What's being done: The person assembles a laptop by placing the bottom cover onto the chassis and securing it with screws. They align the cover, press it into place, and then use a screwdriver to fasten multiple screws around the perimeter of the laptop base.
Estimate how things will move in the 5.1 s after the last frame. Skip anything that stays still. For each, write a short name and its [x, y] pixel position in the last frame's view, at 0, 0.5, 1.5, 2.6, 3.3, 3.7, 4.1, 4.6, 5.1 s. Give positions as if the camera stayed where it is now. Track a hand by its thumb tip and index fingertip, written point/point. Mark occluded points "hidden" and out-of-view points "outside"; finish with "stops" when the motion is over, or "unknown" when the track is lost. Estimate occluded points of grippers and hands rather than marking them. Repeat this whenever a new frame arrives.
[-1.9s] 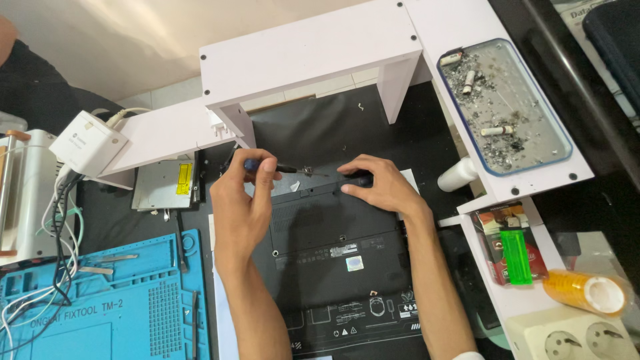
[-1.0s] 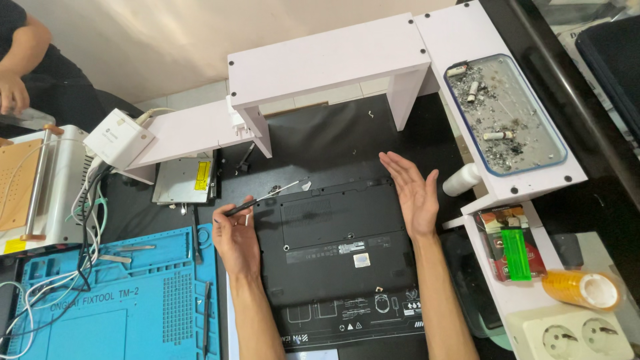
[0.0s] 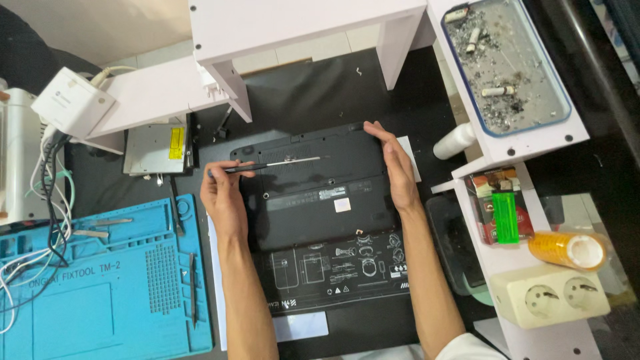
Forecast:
black-handled screwdriver: [264, 166] [322, 231] [333, 241] [362, 246] [381, 241] hidden hidden hidden hidden
left hand: [217, 167]/[236, 166] [303, 219]/[306, 221] [322, 233]/[321, 234] [365, 254]/[353, 249] [375, 271]/[376, 262] [360, 259]/[350, 257] [350, 266]/[352, 259] [363, 264]/[365, 255] [352, 265]/[349, 261]
right hand: [388, 145]/[365, 130] [367, 228]/[358, 215] [363, 248]/[363, 241] [365, 246]/[364, 236] [367, 245]/[366, 239] [366, 246]/[366, 239] [368, 244]/[368, 237] [369, 245]/[366, 232] [370, 243]/[365, 228]

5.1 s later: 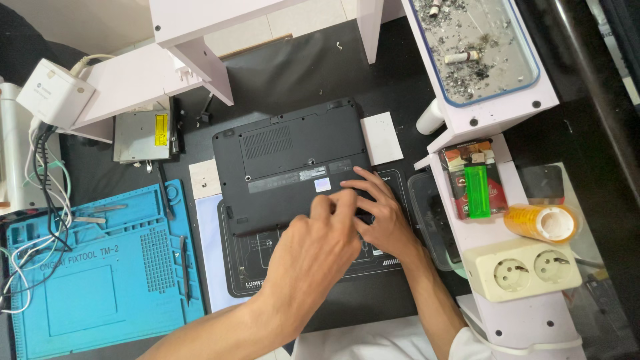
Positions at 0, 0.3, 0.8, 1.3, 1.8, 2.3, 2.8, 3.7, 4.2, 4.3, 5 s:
left hand: [318, 236]/[314, 233] [320, 228]/[314, 220] [317, 240]/[319, 233] [322, 236]/[324, 231] [322, 230]/[330, 214] [316, 229]/[315, 226] [326, 233]/[328, 229] [321, 230]/[317, 232] [319, 227]/[332, 207] [333, 224]/[333, 218] [307, 230]/[306, 233]
right hand: [347, 216]/[341, 201] [348, 218]/[347, 209] [348, 216]/[343, 204] [345, 217]/[344, 202] [342, 219]/[342, 195] [347, 219]/[342, 197] [347, 213]/[346, 205] [345, 220]/[343, 197] [376, 214]/[357, 199] [381, 213]/[363, 196] [364, 213]/[369, 172]

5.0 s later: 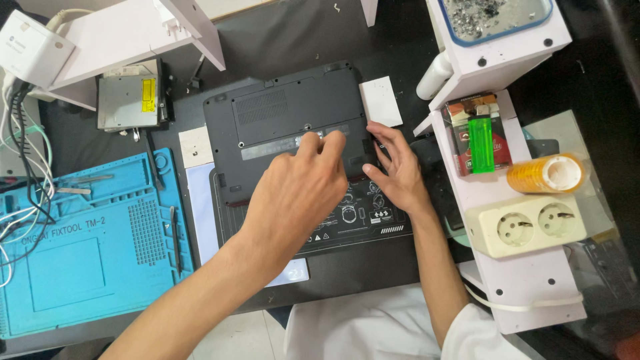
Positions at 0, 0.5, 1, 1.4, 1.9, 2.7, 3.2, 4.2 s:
left hand: [308, 172]/[306, 174] [304, 187]/[305, 189] [323, 186]/[327, 180] [328, 180]/[331, 174] [312, 178]/[319, 170] [321, 176]/[322, 171] [324, 179]/[334, 166] [316, 176]/[313, 175]
right hand: [365, 171]/[370, 128] [364, 170]/[366, 130] [363, 168]/[364, 132] [359, 167]/[365, 131] [365, 163]/[367, 133] [364, 166]/[362, 142] [353, 175]/[350, 162] [351, 182]/[348, 177]

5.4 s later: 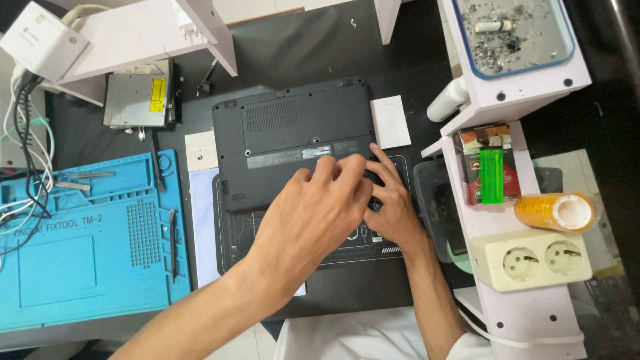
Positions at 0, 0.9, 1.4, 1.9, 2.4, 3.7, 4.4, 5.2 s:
black-handled screwdriver: hidden hidden [330, 196] [274, 223] [222, 196] [176, 199] [176, 197] [195, 174]
left hand: [326, 201]/[336, 188] [312, 202]/[311, 196] [299, 208]/[303, 197] [254, 235]/[248, 235] [220, 227]/[227, 226] [197, 226]/[220, 213] [195, 224]/[218, 223] [209, 205]/[228, 212]
right hand: [357, 201]/[348, 184] [348, 201]/[349, 196] [344, 203]/[345, 198] [352, 218]/[351, 213] [385, 199]/[393, 171] [371, 166]/[348, 186] [386, 158]/[372, 171] [378, 175]/[382, 198]

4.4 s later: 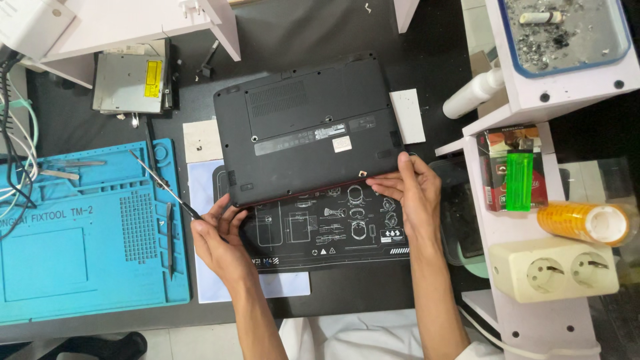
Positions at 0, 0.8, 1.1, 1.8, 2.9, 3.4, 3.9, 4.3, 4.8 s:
black-handled screwdriver: [171, 192] [193, 166] [189, 160] [199, 167] [294, 232] [301, 229] [308, 219] [310, 211] [312, 206]
left hand: [194, 221]/[218, 219] [210, 201]/[229, 209] [207, 198]/[230, 200] [218, 200]/[233, 199] [270, 245]/[271, 235] [280, 237]/[282, 231] [283, 229]/[285, 218] [274, 230]/[295, 200] [283, 223]/[298, 196]
right hand: [403, 153]/[386, 167] [393, 172]/[395, 196] [392, 174]/[400, 174] [395, 176]/[401, 177] [363, 216]/[360, 200] [365, 212]/[363, 203] [366, 211]/[368, 205] [368, 207]/[368, 202] [369, 206]/[366, 200]

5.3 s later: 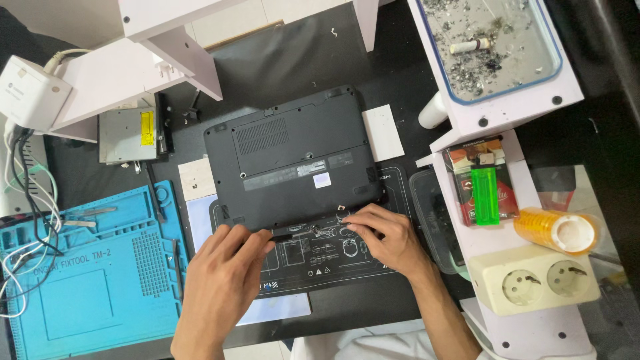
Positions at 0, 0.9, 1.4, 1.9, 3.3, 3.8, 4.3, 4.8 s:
black-handled screwdriver: [290, 236] [300, 224] [330, 212] hidden hidden hidden hidden hidden
left hand: [269, 248]/[265, 238] [284, 244]/[279, 231] [293, 252]/[302, 233] [322, 244]/[324, 230] [326, 236]/[328, 225] [317, 242]/[316, 229] [324, 241]/[326, 226] [307, 230]/[305, 224]
right hand: [350, 226]/[347, 221] [352, 220]/[349, 201] [353, 218]/[349, 201] [353, 218]/[349, 200] [351, 229]/[353, 210] [357, 226]/[356, 212] [353, 225]/[357, 214] [352, 220]/[347, 203]

